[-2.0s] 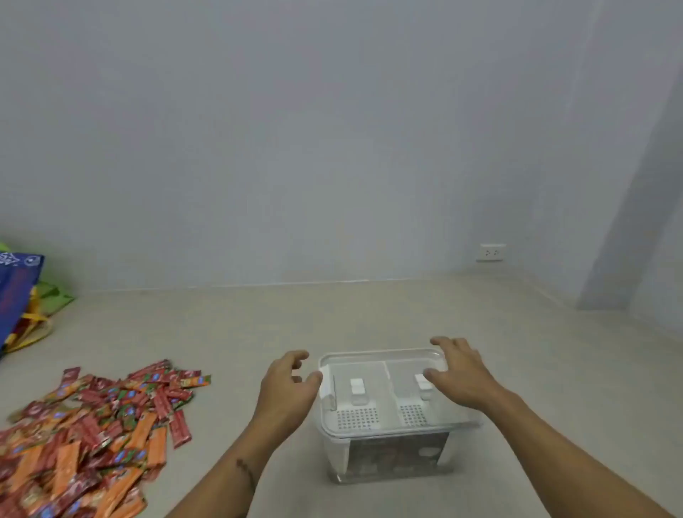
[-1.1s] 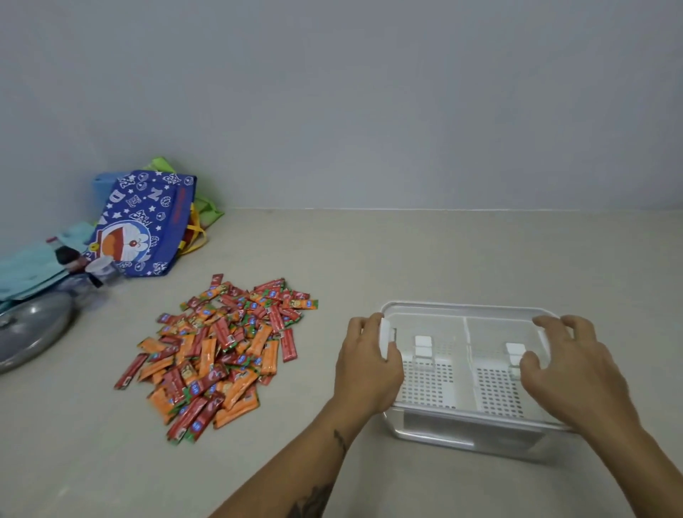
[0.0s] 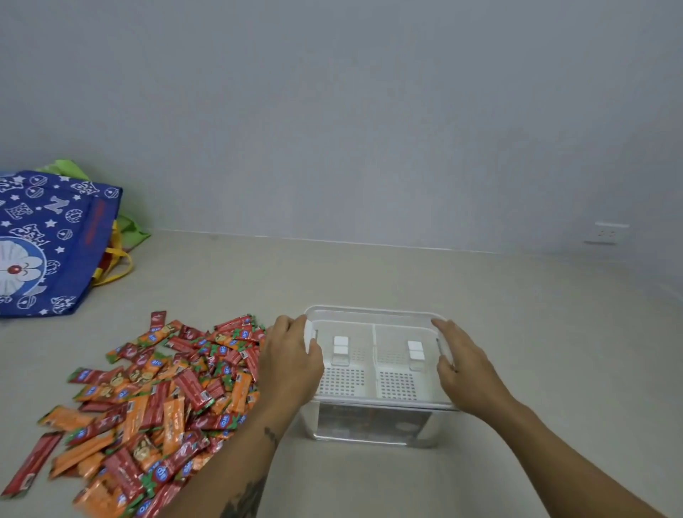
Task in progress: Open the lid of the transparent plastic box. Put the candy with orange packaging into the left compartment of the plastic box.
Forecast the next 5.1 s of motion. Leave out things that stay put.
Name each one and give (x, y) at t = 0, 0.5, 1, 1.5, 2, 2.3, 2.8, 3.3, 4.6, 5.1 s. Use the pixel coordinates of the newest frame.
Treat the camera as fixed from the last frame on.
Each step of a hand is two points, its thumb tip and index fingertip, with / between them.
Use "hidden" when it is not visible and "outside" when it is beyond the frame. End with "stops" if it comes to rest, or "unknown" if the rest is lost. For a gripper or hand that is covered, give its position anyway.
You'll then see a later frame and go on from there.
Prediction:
transparent lid with white clips: (378, 356) (491, 343) (564, 417) (545, 432) (539, 422) stops
bunch of orange candy packets: hidden hidden hidden hidden hidden hidden hidden hidden (241, 385) (223, 381)
left hand: (310, 339)/(309, 325) (431, 322)/(423, 292) (534, 402)/(518, 371) (523, 423)/(507, 392) (537, 400)/(532, 383) (495, 368)/(499, 353) (207, 405)/(224, 393) (179, 417)/(171, 396) (162, 404)/(158, 399) (161, 410)/(161, 401)
right hand: (444, 358)/(433, 320) (576, 356)/(564, 314) (663, 436)/(638, 394) (638, 444)/(612, 404) (614, 417)/(599, 379) (541, 371)/(525, 337) (302, 389)/(284, 365) (237, 424)/(236, 401) (231, 403)/(238, 380) (230, 388)/(220, 378)

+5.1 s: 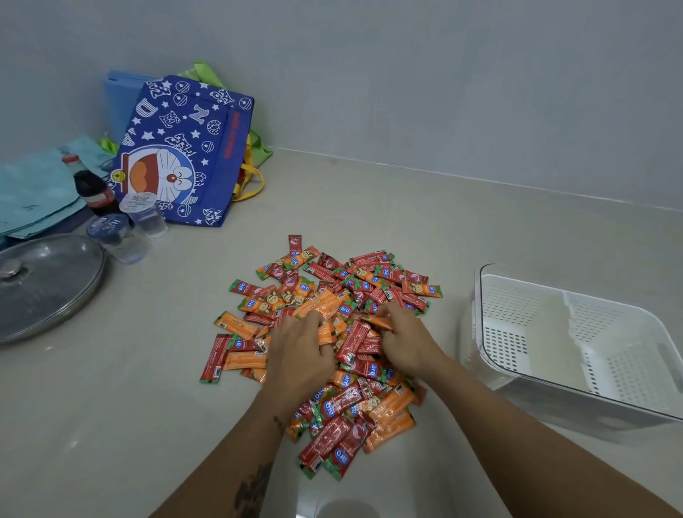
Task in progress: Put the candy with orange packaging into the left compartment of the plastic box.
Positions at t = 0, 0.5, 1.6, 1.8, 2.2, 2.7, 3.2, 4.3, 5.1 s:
bunch of orange candy packets: (377, 320) (379, 327) (414, 369) (406, 382) (411, 381) (424, 365) (559, 307) (507, 352) (507, 352)
bunch of orange candy packets: (322, 332) (331, 334) (352, 348) (366, 342) (381, 348) (370, 327) (443, 297) (522, 302) (515, 336)
left hand: (324, 338)/(324, 330) (333, 338)/(332, 336) (341, 365)/(344, 330) (359, 353)/(363, 331) (364, 357)/(388, 331) (368, 335)/(368, 335) (456, 304)/(442, 322) (529, 316)/(525, 320) (409, 339)/(416, 332)
right hand: (384, 329)/(373, 316) (365, 343)/(370, 325) (423, 378)/(415, 371) (411, 407)/(418, 386) (420, 391)/(423, 390) (427, 370)/(420, 364) (575, 317)/(571, 335) (546, 405)/(532, 361) (513, 392)/(498, 358)

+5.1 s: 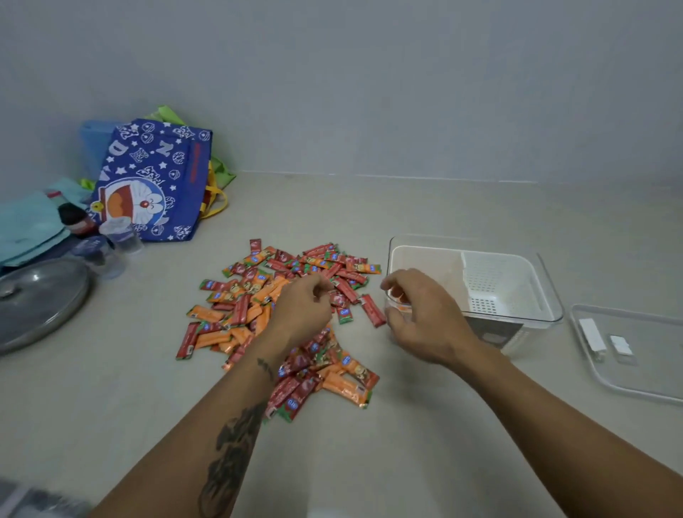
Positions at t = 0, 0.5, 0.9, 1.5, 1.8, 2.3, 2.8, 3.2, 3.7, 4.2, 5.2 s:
bunch of orange candy packets: (415, 282) (417, 298) stops
bunch of orange candy packets: (347, 381) (335, 371) (319, 375) (320, 374) (323, 368) (298, 348) (292, 347) (307, 340) (308, 343) (304, 335) (319, 333)
bunch of orange candy packets: hidden hidden hidden hidden hidden hidden hidden (235, 348) (241, 342) (238, 324) (268, 314)
left hand: (326, 291)/(334, 287) (280, 383)/(287, 361) (256, 380)/(259, 372) (233, 383)/(224, 349) (220, 380)/(218, 353) (245, 358)/(212, 347) (217, 388)/(207, 359) (234, 360)/(229, 353) (242, 363)/(239, 353) (227, 331)/(226, 318) (278, 311)/(244, 306)
right hand: (388, 308)/(382, 290) (341, 388)/(348, 366) (320, 385)/(318, 352) (316, 394)/(320, 362) (323, 378)/(327, 367) (288, 361)/(298, 350) (284, 369)/(294, 345) (304, 351)/(307, 346) (299, 357)/(301, 356) (298, 349)/(297, 346) (313, 340)/(309, 334)

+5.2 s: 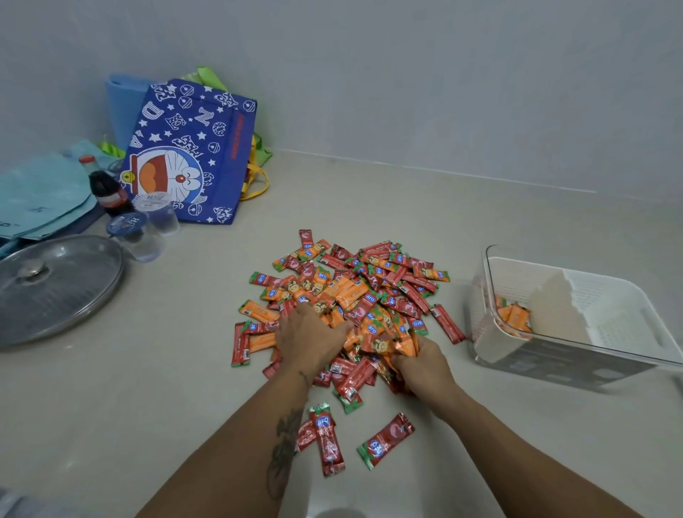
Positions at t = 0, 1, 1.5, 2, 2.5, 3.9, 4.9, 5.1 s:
bunch of orange candy packets: (395, 346) (451, 303) (544, 279) (516, 314) stops
bunch of orange candy packets: (333, 319) (348, 289) (429, 276) (476, 271) (522, 270) (522, 310) stops
left hand: (354, 320)/(307, 308) (355, 298)/(359, 298) (446, 289)/(451, 283) (500, 281)/(503, 282) (565, 288)/(545, 260) (349, 347)/(349, 337) (378, 367)/(388, 341) (371, 364)/(378, 349)
right hand: (396, 357)/(393, 350) (436, 311)/(439, 309) (554, 292)/(559, 294) (537, 313)/(548, 277) (553, 382)/(554, 355) (380, 351)/(398, 335) (420, 355)/(433, 338) (408, 357)/(417, 356)

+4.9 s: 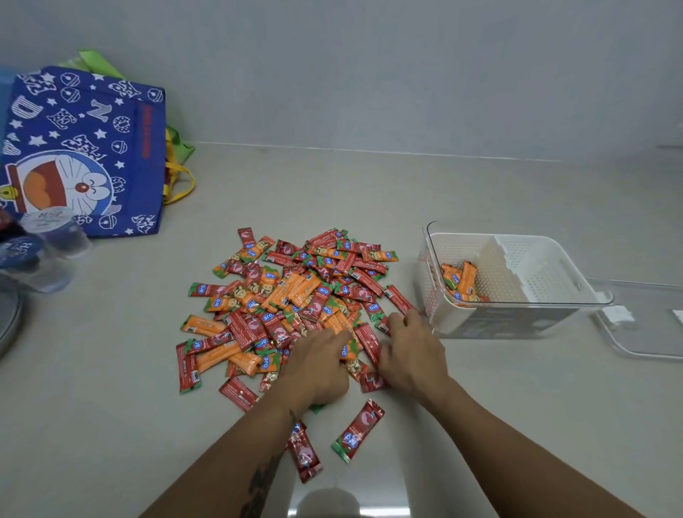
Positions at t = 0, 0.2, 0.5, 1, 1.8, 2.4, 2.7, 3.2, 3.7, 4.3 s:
bunch of orange candy packets: hidden hidden (355, 332) (338, 323) (330, 309) (325, 315) (329, 316) (321, 313) (348, 300) (474, 243)
bunch of orange candy packets: hidden (342, 353) (325, 342) (281, 329) (294, 288) (266, 303) (268, 319) (276, 327) (302, 309) (367, 278)
left hand: (341, 360)/(347, 331) (334, 358)/(339, 341) (327, 347)/(329, 336) (279, 335)/(280, 316) (300, 283)/(277, 273) (266, 308)/(257, 297) (255, 327)/(252, 318) (272, 330)/(266, 303) (283, 320)/(289, 297) (374, 291)/(364, 278)
right hand: (380, 339)/(390, 320) (369, 343)/(378, 340) (375, 326)/(383, 311) (337, 342)/(352, 317) (338, 325)/(324, 315) (319, 334)/(312, 296) (322, 335)/(325, 308) (315, 331)/(319, 297) (345, 303)/(350, 291) (480, 253)/(480, 254)

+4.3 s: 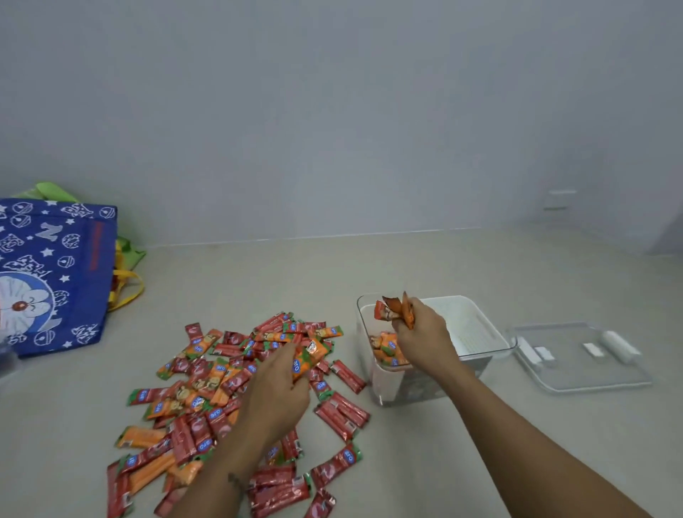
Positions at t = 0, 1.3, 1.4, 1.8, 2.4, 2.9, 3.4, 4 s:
bunch of orange candy packets: (397, 310) (399, 347) stops
bunch of orange candy packets: (308, 357) (400, 331) (397, 337) stops
bunch of orange candy packets: hidden hidden hidden hidden hidden (260, 425) (269, 416) (259, 396)
bunch of orange candy packets: hidden hidden hidden hidden (202, 471) (210, 459) (212, 465) (182, 407)
left hand: (307, 369)/(299, 358) (402, 322)/(390, 300) (387, 326)/(385, 311) (281, 413)/(292, 408) (179, 491)/(195, 447) (210, 456)/(205, 448) (201, 472)/(213, 446) (184, 411)/(185, 403)
right hand: (397, 319)/(398, 320) (439, 407)/(427, 375) (442, 405)/(431, 377) (359, 391)/(349, 372) (258, 471)/(244, 449) (263, 451)/(267, 422) (279, 430)/(268, 428) (236, 422)/(261, 409)

